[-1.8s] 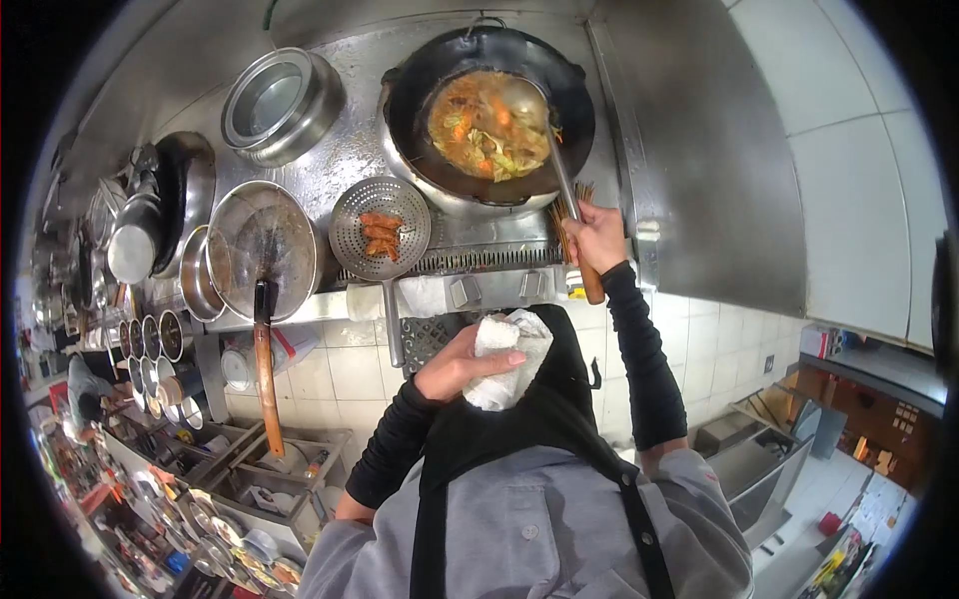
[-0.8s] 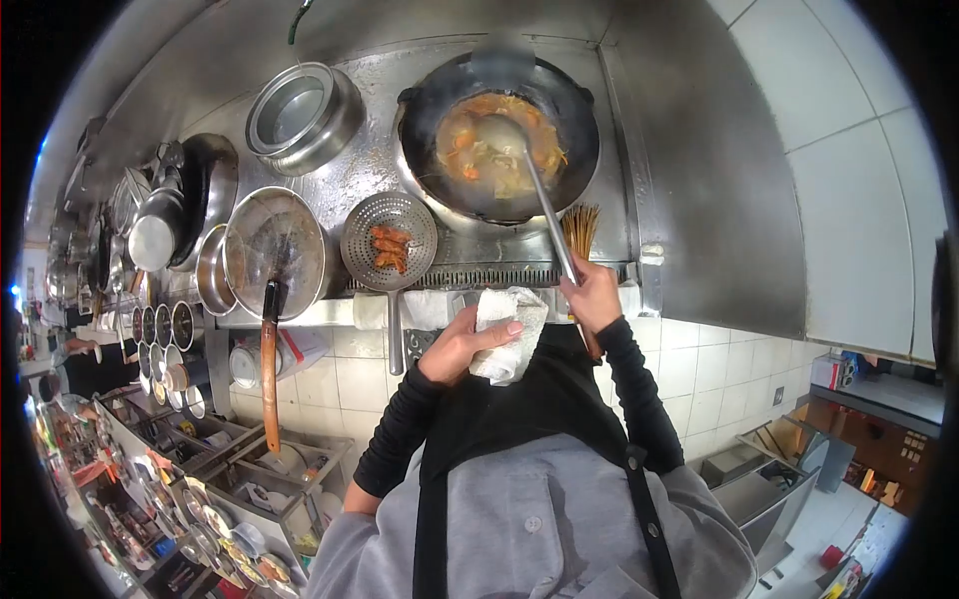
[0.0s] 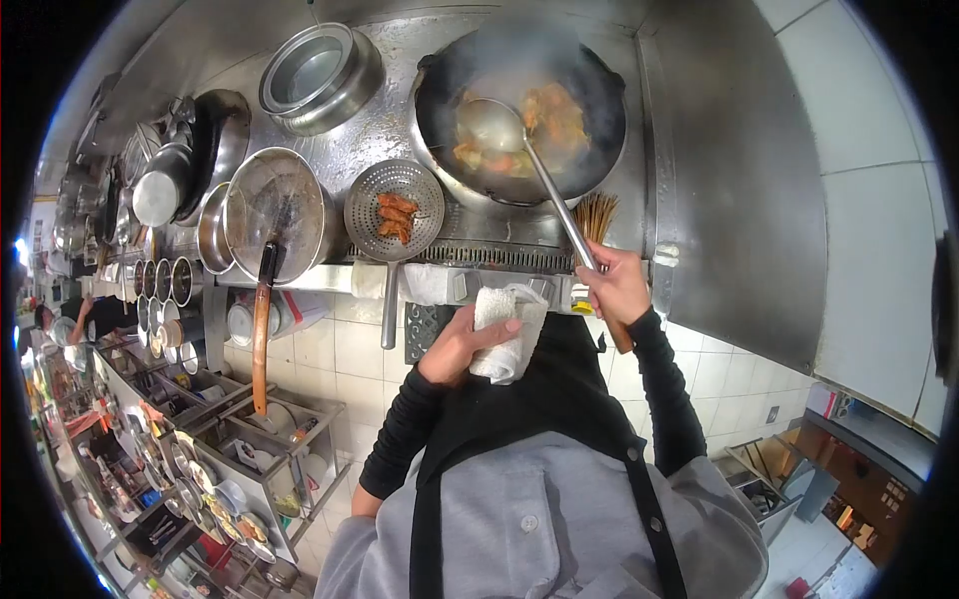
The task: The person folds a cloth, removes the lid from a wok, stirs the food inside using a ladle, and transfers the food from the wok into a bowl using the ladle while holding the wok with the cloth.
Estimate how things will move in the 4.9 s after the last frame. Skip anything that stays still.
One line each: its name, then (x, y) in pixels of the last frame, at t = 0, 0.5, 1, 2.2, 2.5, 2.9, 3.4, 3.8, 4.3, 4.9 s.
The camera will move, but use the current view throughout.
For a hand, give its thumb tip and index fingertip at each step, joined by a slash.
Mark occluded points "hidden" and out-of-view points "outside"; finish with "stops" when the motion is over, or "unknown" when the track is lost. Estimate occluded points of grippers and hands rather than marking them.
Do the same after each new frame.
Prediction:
black wok: (518, 120) (518, 120) (518, 120) (518, 120) (518, 120) (518, 120) (518, 120) (518, 120) (521, 134) (325, 317)
long metal ladle with wooden handle: (554, 198) (580, 205) (567, 212) (568, 215) (585, 203) (502, 219) (495, 201) (610, 176) (611, 211) (337, 358)
white cloth: (506, 332) (485, 330) (502, 337) (502, 340) (498, 340) (486, 323) (479, 270) (505, 211) (489, 261) (395, 475)
shrimp, cabbage and noodle stir-fry: (521, 132) (507, 136) (501, 141) hidden hidden hidden hidden (523, 118) (520, 126) (314, 348)
left hand: (516, 322)/(523, 313) (493, 324)/(502, 306) (512, 335)/(523, 313) (508, 332)/(520, 314) (496, 329)/(515, 313) (481, 313)/(502, 298) (486, 262)/(489, 262) (498, 173)/(518, 196) (512, 266)/(506, 260) (387, 469)/(384, 447)
right hand: (582, 273)/(577, 242) (608, 291)/(604, 254) (592, 291)/(587, 258) (592, 271)/(582, 262) (613, 259)/(590, 240) (548, 252)/(533, 257) (548, 262)/(543, 242) (594, 278)/(596, 272) (605, 287)/(611, 266) (477, 440)/(444, 402)

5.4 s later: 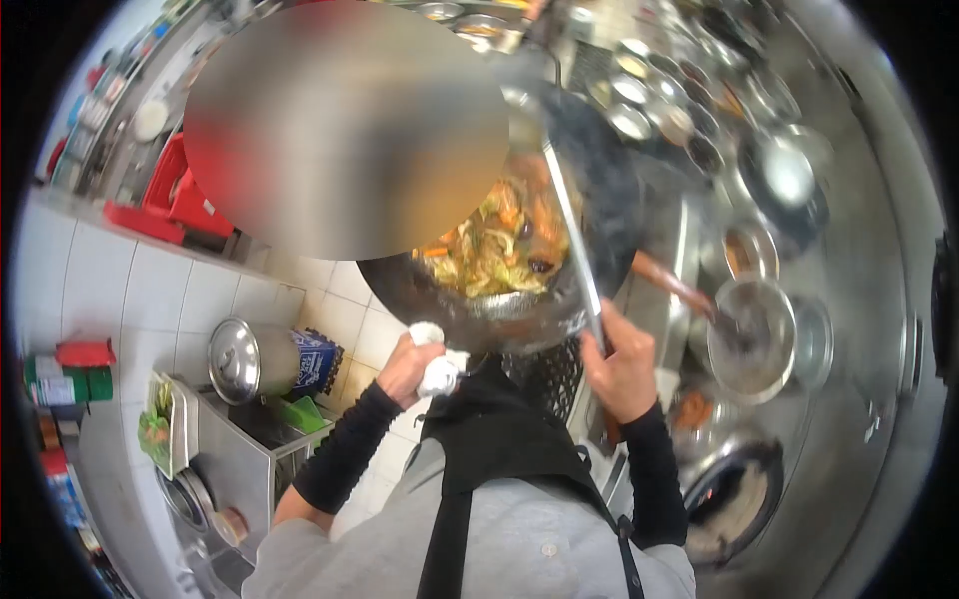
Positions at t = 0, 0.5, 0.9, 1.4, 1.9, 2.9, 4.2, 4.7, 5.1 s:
black wok: (487, 213) (368, 169) (362, 115) (365, 80) (363, 64) (347, 67) (349, 49) stops
long metal ladle with wooden handle: (572, 232) (435, 131) (416, 83) (410, 26) (406, 15) (407, 20) (454, 3) (470, 21) (472, 34)
white cloth: (436, 362) (367, 268) (388, 181) (388, 120) (378, 91) stops
shrimp, cabbage and noodle stir-fry: (491, 232) (366, 169) (364, 108) (372, 74) (370, 58) (352, 59) (379, 24) (386, 31) (380, 39)
left hand: (442, 351)/(440, 354) (370, 258)/(373, 260) (385, 173)/(388, 170) (400, 117)/(395, 121) (391, 85)/(383, 90) (378, 82)/(381, 83) (368, 84)/(372, 85) stops
right hand: (589, 334)/(597, 297) (478, 179)/(471, 155) (472, 103)/(461, 94) (449, 35)/(438, 29) (445, 22)/(435, 14) (438, 16)/(438, 23) outside/(481, 1) (504, 14)/(499, 24) (525, 36)/(511, 28)

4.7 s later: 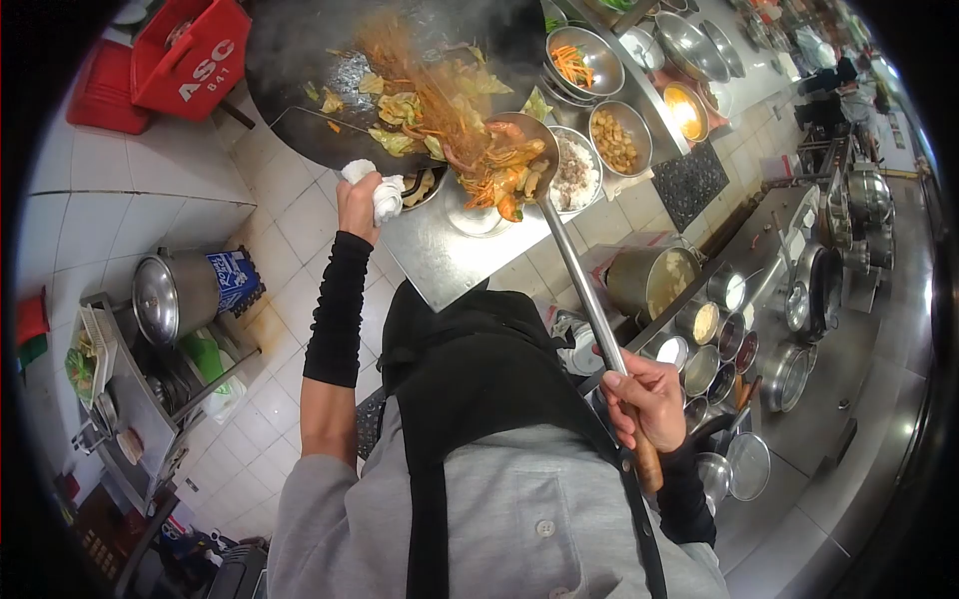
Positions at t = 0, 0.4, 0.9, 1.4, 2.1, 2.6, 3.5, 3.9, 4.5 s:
black wok: (396, 67) (394, 72) (399, 79) (393, 91) (398, 86) (402, 90) (406, 80) (417, 87) (414, 83)
long metal ladle with wooden handle: (578, 277) (570, 254) (466, 162) (504, 203) (554, 236) (470, 108) (486, 146) (476, 117) (505, 179)
white cloth: (378, 190) (374, 192) (382, 227) (381, 239) (385, 233) (389, 240) (389, 240) (394, 243) (397, 238)
shrimp, cabbage and noodle stir-fry: (447, 120) (432, 116) (438, 141) (427, 142) (446, 123) (450, 164) (461, 162) (461, 163) (468, 161)
left hand: (378, 177)/(376, 185) (373, 178)/(373, 185) (381, 213)/(383, 222) (381, 225)/(380, 231) (385, 222)/(389, 233) (391, 228)/(388, 239) (389, 226)/(393, 240) (399, 235)/(405, 251) (401, 233)/(404, 247)
right hand: (612, 374)/(596, 355) (607, 374)/(614, 336) (544, 263)/(537, 215) (587, 298)/(566, 259) (641, 320)/(620, 286) (532, 213)/(523, 160) (559, 251)/(544, 205) (541, 229)/(531, 176) (577, 280)/(562, 239)

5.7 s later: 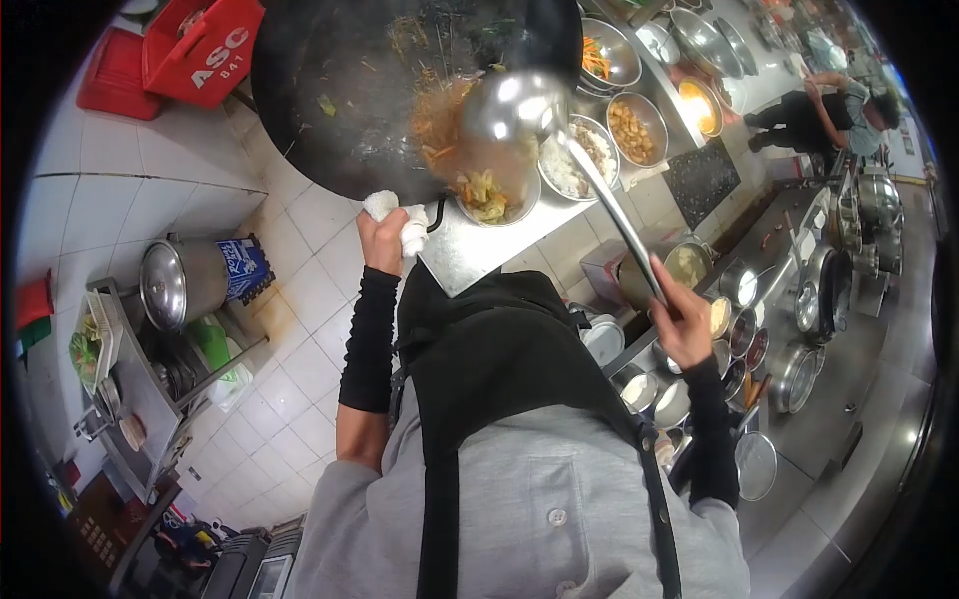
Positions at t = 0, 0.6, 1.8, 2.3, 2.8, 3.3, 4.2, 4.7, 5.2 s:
black wok: (412, 78) (425, 78) (422, 83) (429, 88) (428, 73) (427, 51) (420, 44) (423, 54) (410, 58)
long metal ladle with wooden handle: (599, 187) (605, 229) (602, 227) (588, 235) (593, 145) (556, 220) (527, 174) (534, 203) (546, 222)
shrimp, cabbage and noodle stir-fry: (477, 153) (483, 166) (495, 194) stops
left hand: (405, 217)/(409, 221) (410, 200)/(409, 197) (399, 208)/(401, 201) (404, 206)/(406, 209) (415, 201)/(418, 203) (406, 198)/(404, 197) (403, 206)/(404, 204) (407, 211)/(408, 208) (395, 210)/(398, 212)
right hand: (661, 302)/(656, 258) (640, 336)/(640, 289) (658, 327)/(655, 287) (630, 342)/(630, 298) (632, 271)/(641, 220) (597, 319)/(603, 277) (562, 264)/(566, 225) (566, 300)/(570, 261) (585, 309)/(587, 273)

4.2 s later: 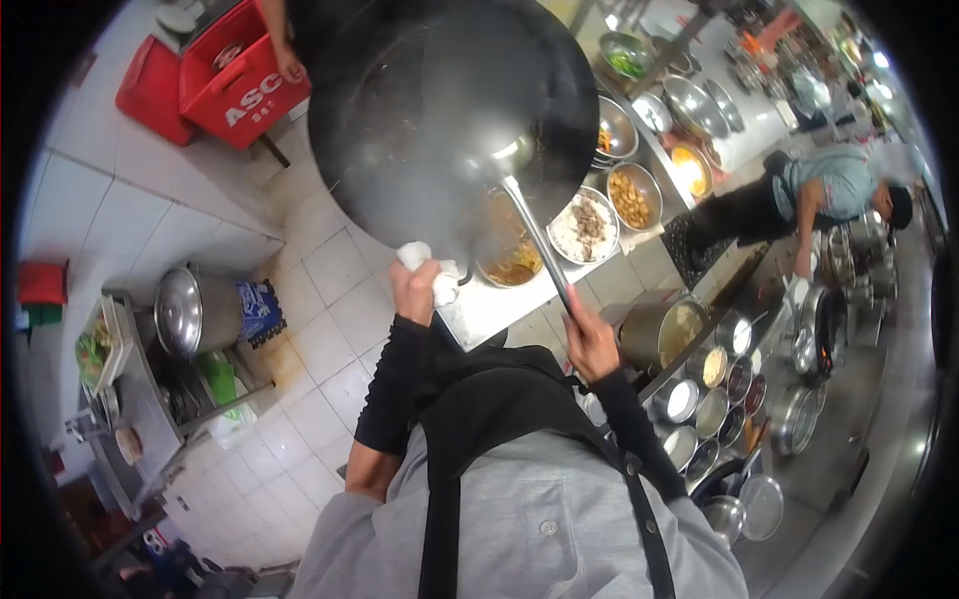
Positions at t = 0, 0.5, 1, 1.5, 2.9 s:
black wok: (453, 120) (455, 129) (443, 132) (462, 133) (487, 128)
long metal ladle with wooden handle: (539, 240) (544, 265) (555, 282) (555, 271) (562, 355)
white cloth: (433, 274) (434, 273) (427, 276) (432, 270) (412, 227)
left hand: (431, 263)/(432, 262) (435, 268)/(436, 265) (425, 266)/(427, 268) (433, 260)/(435, 263) (421, 218)/(416, 228)
right hand: (568, 319)/(572, 284) (572, 351)/(576, 316) (589, 358)/(591, 326) (580, 344)/(585, 313) (535, 460)/(564, 434)

